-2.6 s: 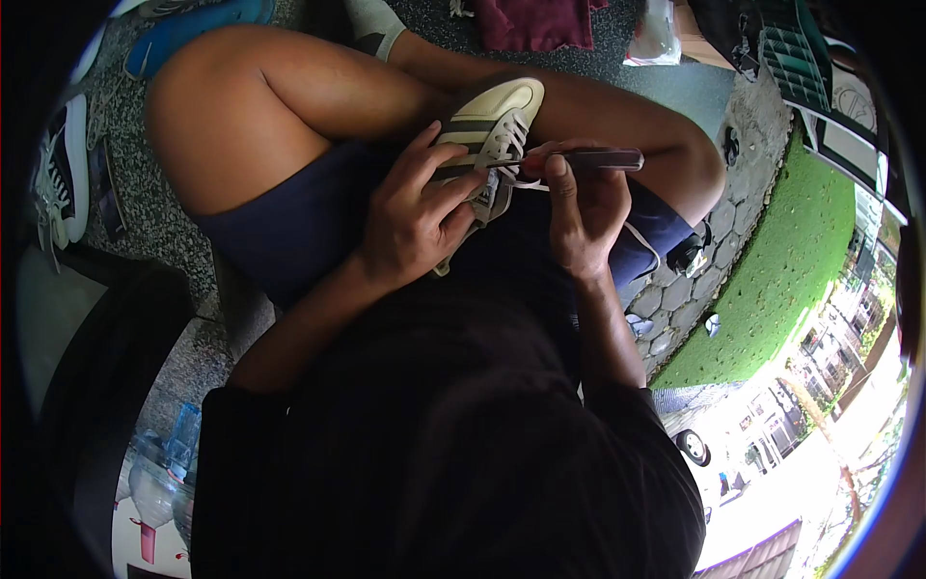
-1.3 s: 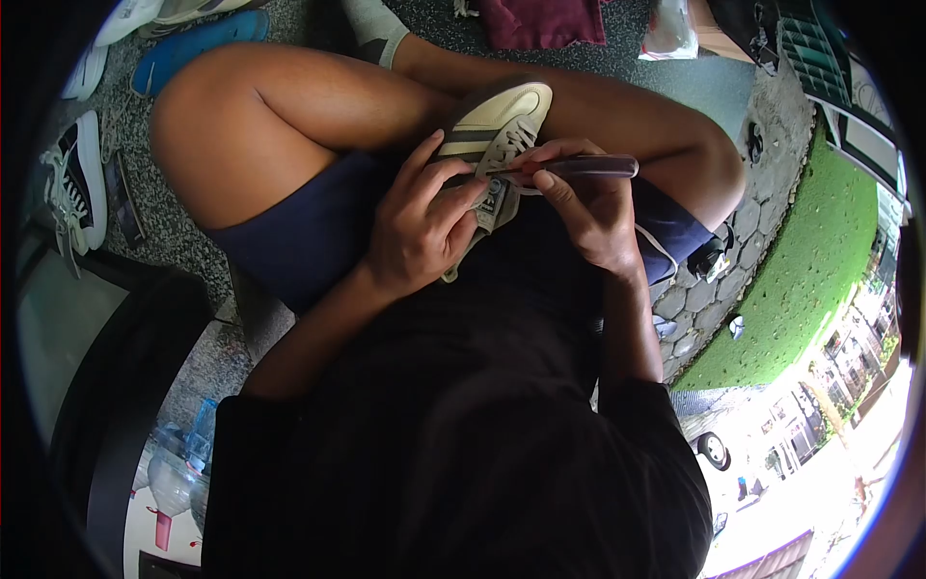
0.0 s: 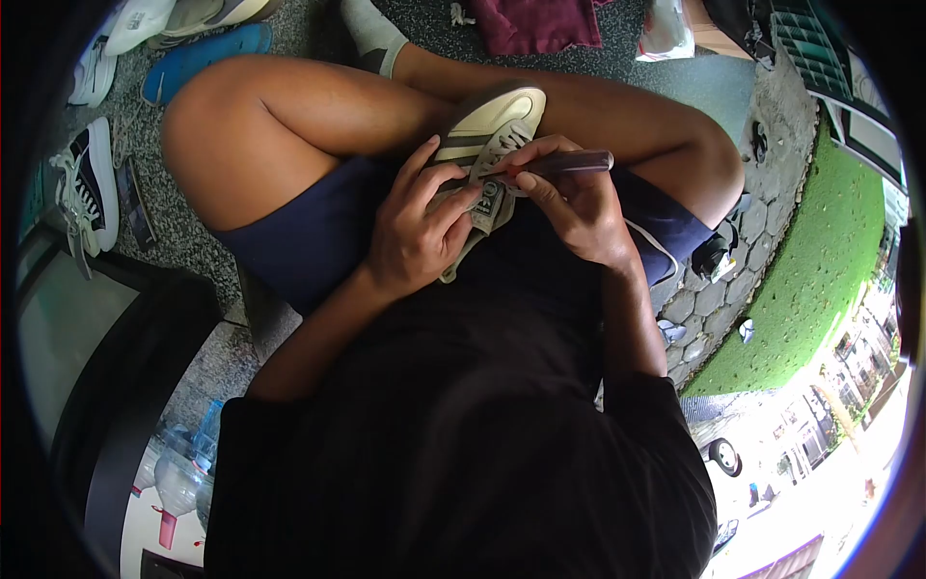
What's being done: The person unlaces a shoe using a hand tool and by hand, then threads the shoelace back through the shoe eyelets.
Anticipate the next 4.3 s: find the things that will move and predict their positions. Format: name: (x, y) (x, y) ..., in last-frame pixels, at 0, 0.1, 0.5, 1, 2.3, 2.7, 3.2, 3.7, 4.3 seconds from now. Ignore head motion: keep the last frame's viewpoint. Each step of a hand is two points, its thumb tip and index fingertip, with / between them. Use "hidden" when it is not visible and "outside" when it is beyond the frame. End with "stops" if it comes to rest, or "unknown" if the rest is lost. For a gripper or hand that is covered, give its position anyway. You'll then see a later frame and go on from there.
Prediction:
screwdriver with translucent purple handle: (554, 165) (554, 166) (527, 169) (569, 165) (568, 150) (554, 160) (542, 136) (553, 146) (539, 154)
off-white shoelace: (502, 156) (502, 156) (502, 156) (502, 156) (493, 168) (485, 165) (474, 167) (478, 171) (473, 163)
right hand: (517, 176)/(513, 164) (515, 178)/(513, 168) (492, 176)/(493, 171) (518, 163)/(530, 154) (506, 163)/(504, 154) (492, 174)/(496, 167) (484, 161)/(485, 160) (494, 161)/(496, 162) (484, 170)/(490, 167)

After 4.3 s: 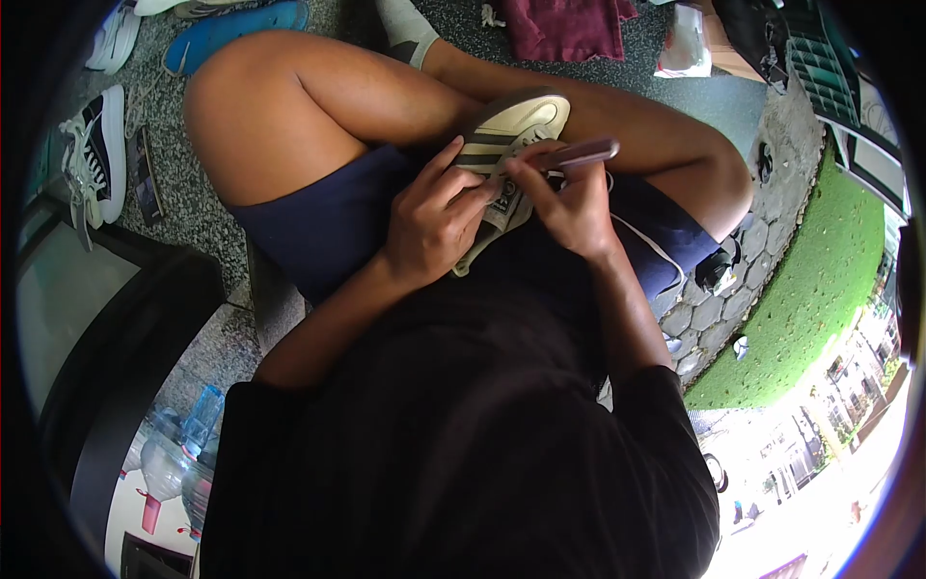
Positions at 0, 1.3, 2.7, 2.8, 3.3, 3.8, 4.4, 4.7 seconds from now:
cream sneaker with dark stripes: (499, 159) (501, 164) (502, 163) (499, 163) (496, 217) (495, 194) (499, 200) (506, 191)
screwdriver with translucent purple handle: (566, 158) (573, 163) (570, 148) (559, 151) (481, 142) (522, 79) (491, 93) (551, 87)
off-white shoelace: (508, 159) (508, 165) (506, 168) (501, 169) (493, 198) (526, 175) stops
left hand: (482, 197)/(495, 185) (482, 199)/(494, 187) (483, 201)/(495, 189) (481, 201)/(492, 190) (478, 203)/(485, 191) (483, 177)/(482, 162) (477, 182)/(478, 171) (482, 195)/(493, 181)
right hand: (512, 168)/(517, 166) (516, 174)/(520, 172) (513, 167)/(517, 165) (507, 172)/(513, 167) (482, 176)/(490, 162) (488, 106)/(497, 132) (469, 122)/(486, 151) (517, 93)/(511, 131)

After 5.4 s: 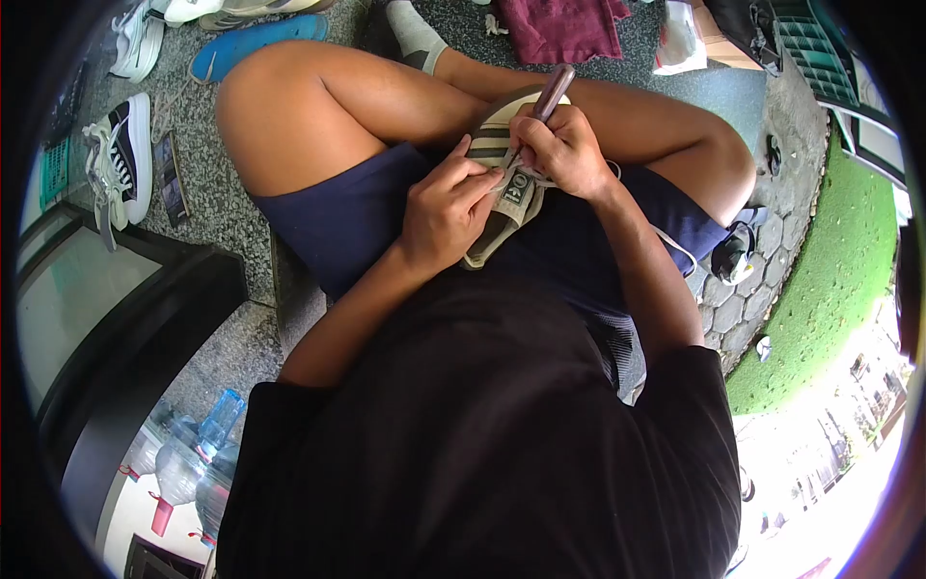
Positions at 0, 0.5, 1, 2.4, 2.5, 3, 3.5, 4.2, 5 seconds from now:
cream sneaker with dark stripes: (509, 177) (504, 206) (511, 170) (506, 137) (505, 136) (500, 137) (500, 137) (512, 159) (516, 156)
screwdriver with translucent purple handle: (543, 109) (503, 138) (645, 106) (509, 182) (512, 180) (505, 185) (504, 187) (545, 252) (719, 321)
off-white shoelace: (515, 169) (605, 174) (535, 154) (511, 134) (511, 132) (509, 135) (511, 132) (532, 155) (553, 164)
left hand: (492, 183)/(502, 171) (486, 189)/(494, 178) (487, 166)/(489, 149) (477, 161)/(484, 145) (476, 160)/(484, 144) (478, 164)/(486, 146) (481, 163)/(490, 145) (484, 163)/(487, 137) (489, 158)/(487, 136)
right hand: (515, 120)/(518, 148) (486, 158)/(499, 162) (592, 86)/(566, 86) (496, 165)/(504, 154) (498, 164)/(505, 152) (490, 172)/(504, 166) (497, 166)/(500, 155) (524, 208)/(530, 203) (693, 291)/(692, 290)

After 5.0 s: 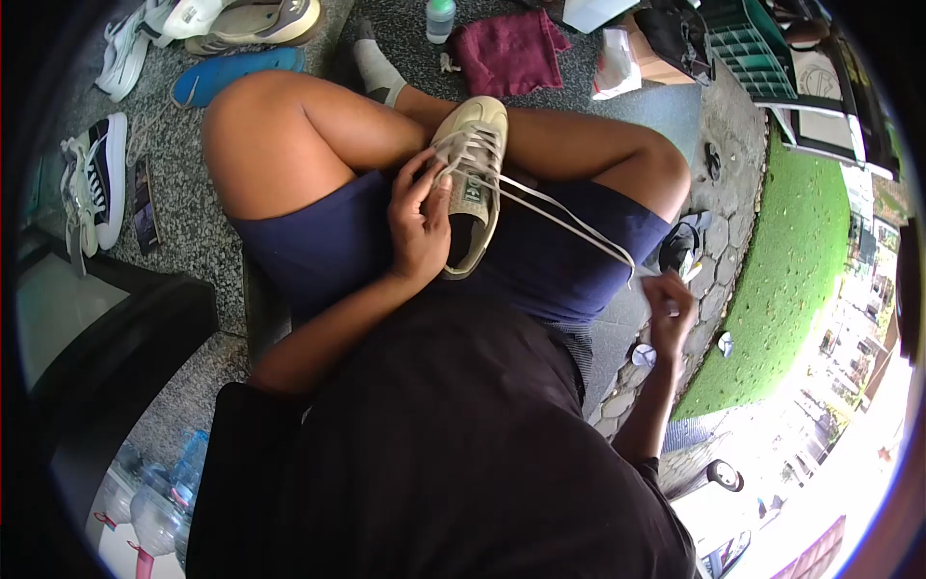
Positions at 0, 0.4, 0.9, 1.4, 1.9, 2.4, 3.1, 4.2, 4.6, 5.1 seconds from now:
cream sneaker with dark stripes: (472, 178) (480, 185) (471, 183) (493, 178) (489, 150) (483, 175) (488, 178) (479, 165) stops
screwdriver with translucent purple handle: (671, 307) (675, 268) (510, 259) (554, 284) (527, 232) (575, 210) (592, 181) (695, 330) (700, 351) (582, 308)
off-white shoelace: (503, 184) (503, 184) (503, 227) (504, 239) (497, 224) (497, 198) (520, 186) (603, 250) (624, 306) (512, 270)
left hand: (448, 181)/(445, 161) (464, 183)/(468, 150) (516, 119)/(500, 92) (494, 170)/(506, 146) (493, 215)/(516, 195) (464, 186)/(475, 170) (474, 176)/(479, 168) (590, 261)/(598, 242) (604, 305)/(619, 296) (545, 302)/(559, 270)
right hand: (643, 285)/(642, 284) (656, 235)/(659, 231) (517, 242)/(519, 239) (511, 268)/(504, 293) (517, 242)/(521, 211) (546, 211)/(557, 200) (574, 201)/(562, 207) (647, 312)/(656, 300) (652, 336)/(661, 326) (576, 306)/(565, 287)

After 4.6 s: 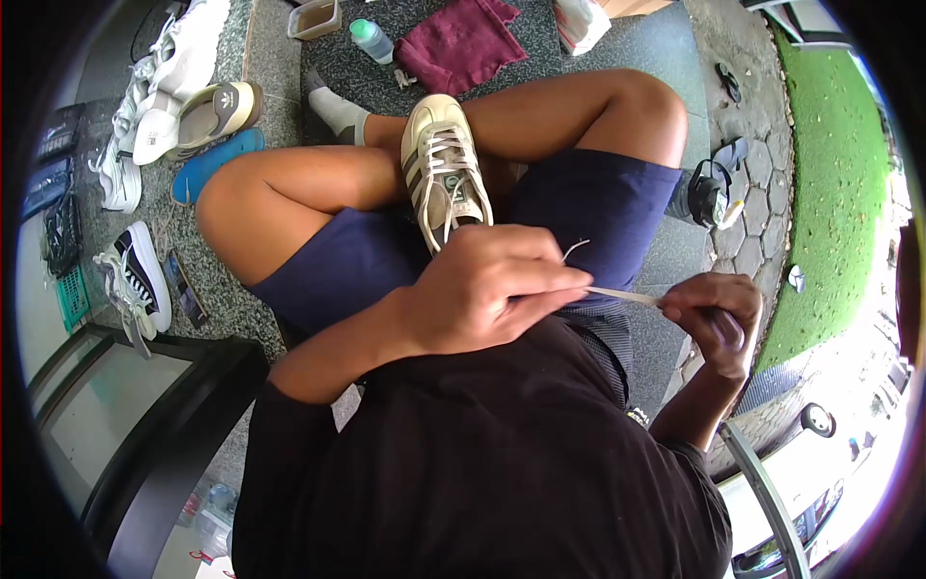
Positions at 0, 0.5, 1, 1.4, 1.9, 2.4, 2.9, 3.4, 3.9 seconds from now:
cream sneaker with dark stripes: (447, 175) (447, 175) (447, 175) (447, 175) (472, 219) (473, 249) (466, 255) stops
screwdriver with translucent purple handle: (723, 326) (563, 302) (536, 231) (512, 175) (511, 155) (483, 165) (599, 175) (512, 244) (507, 256)
off-white shoelace: (608, 292) (472, 281) (489, 274) (465, 243) (468, 233) (504, 236) (495, 239) (469, 227) (465, 230)
left hand: (577, 298)/(589, 285) (512, 308)/(524, 268) (485, 278)/(492, 268) (457, 225)/(457, 214) (451, 179)/(449, 177) (458, 202)/(460, 198) (454, 208)/(458, 192) stops
right hand: (661, 315)/(669, 303) (559, 300)/(533, 285) (499, 269)/(504, 251) (470, 214)/(480, 203) (496, 185)/(499, 168) (480, 198)/(476, 190) (534, 181)/(529, 181) (481, 240)/(475, 222) (480, 243)/(472, 226)

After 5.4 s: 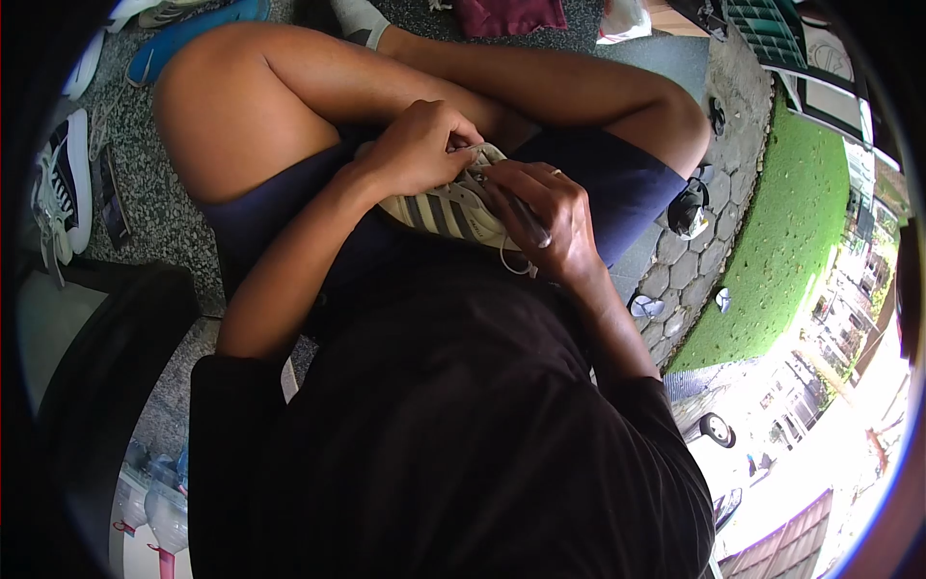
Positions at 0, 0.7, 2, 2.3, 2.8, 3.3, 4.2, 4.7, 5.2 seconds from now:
screwdriver with translucent purple handle: (522, 216) (531, 213) (526, 208) (542, 221) (522, 213) (542, 223) (524, 216) (547, 230) (537, 230)
right hand: (498, 193)/(496, 175) (501, 190)/(499, 171) (499, 194)/(496, 180) (504, 194)/(501, 184) (494, 192)/(492, 185) (498, 195)/(502, 193) (487, 194)/(492, 192) (505, 202)/(515, 207) (497, 205)/(504, 205)

